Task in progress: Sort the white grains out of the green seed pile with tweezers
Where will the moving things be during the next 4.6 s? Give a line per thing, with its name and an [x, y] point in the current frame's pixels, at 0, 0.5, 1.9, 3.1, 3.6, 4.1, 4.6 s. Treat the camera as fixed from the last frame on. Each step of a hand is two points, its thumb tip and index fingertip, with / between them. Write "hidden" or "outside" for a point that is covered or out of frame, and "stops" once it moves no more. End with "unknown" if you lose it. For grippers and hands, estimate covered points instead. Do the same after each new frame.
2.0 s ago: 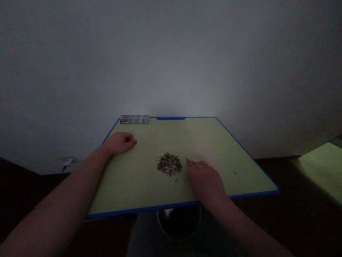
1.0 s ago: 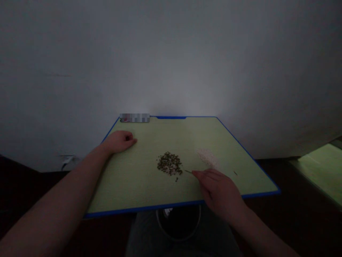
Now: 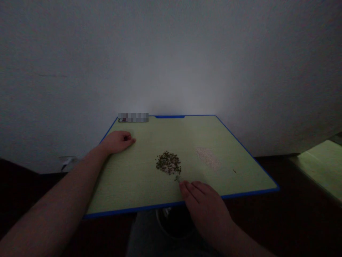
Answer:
metal tweezers: [180, 182] [186, 179] [192, 168] [184, 177] [184, 179] [177, 183] [181, 202]
right hand: [194, 199]/[179, 185] [202, 198]/[186, 184] [204, 182]/[192, 171] [201, 187]/[185, 179] [200, 189]/[184, 181] [192, 187]/[176, 184] [198, 208]/[180, 206]

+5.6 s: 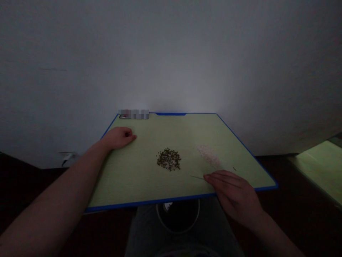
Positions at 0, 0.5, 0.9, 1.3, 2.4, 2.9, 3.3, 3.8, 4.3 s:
metal tweezers: [200, 178] [186, 172] [186, 169] [187, 168] [186, 171] [187, 172] [189, 161] [187, 165] [190, 176]
right hand: [218, 185]/[201, 178] [203, 182]/[187, 174] [202, 179]/[188, 172] [202, 176]/[188, 169] [202, 179]/[187, 172] [203, 181]/[188, 173] [204, 170]/[190, 163] [201, 167]/[188, 165] [205, 179]/[191, 177]

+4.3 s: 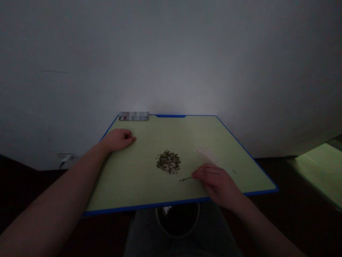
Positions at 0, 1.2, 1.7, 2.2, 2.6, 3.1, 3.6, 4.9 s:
metal tweezers: [189, 178] [184, 187] [188, 178] [177, 181] [183, 191] [185, 199] [175, 182] [186, 170]
right hand: [204, 180]/[191, 178] [203, 193]/[187, 189] [205, 186]/[190, 179] [195, 190]/[178, 183] [201, 193]/[184, 190] [205, 203]/[187, 199] [187, 199]/[175, 187] [203, 183]/[189, 173]

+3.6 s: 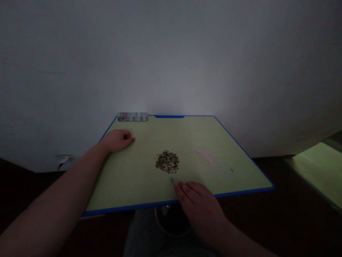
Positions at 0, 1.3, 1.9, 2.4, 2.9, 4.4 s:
metal tweezers: [173, 183] [183, 171] [195, 159] [188, 156] [186, 156] [181, 166]
right hand: [185, 200]/[173, 188] [200, 184]/[186, 175] [205, 171]/[195, 160] [195, 167]/[187, 157] [196, 165]/[186, 156] [197, 173]/[183, 167]

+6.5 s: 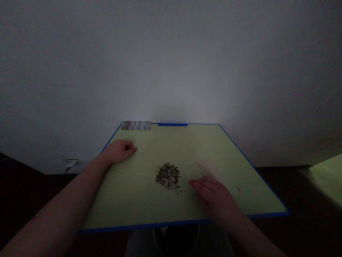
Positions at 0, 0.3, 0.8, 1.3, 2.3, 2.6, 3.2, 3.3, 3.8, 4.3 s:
metal tweezers: [188, 181] [184, 179] [186, 175] [187, 172] [184, 177] [184, 186] [186, 195] [185, 195] [185, 192] [187, 198]
right hand: [201, 191]/[186, 182] [200, 190]/[185, 181] [198, 186]/[186, 177] [199, 183]/[186, 174] [197, 185]/[184, 177] [198, 191]/[186, 187] [201, 200]/[188, 195] [201, 200]/[187, 196] [201, 195]/[187, 192] [203, 203]/[188, 198]

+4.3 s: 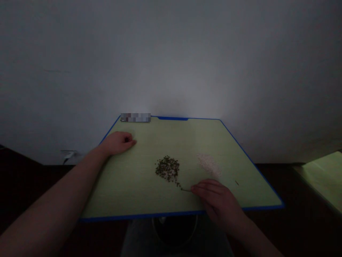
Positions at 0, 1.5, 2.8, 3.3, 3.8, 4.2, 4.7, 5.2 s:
metal tweezers: [188, 191] [184, 186] [182, 213] [188, 195] [182, 201] [177, 191] [182, 189] [178, 185]
right hand: [205, 196]/[189, 191] [198, 191]/[185, 186] [201, 219]/[183, 217] [198, 196]/[189, 190] [196, 209]/[183, 201] [189, 212]/[176, 200] [202, 211]/[184, 197] [193, 203]/[179, 191]

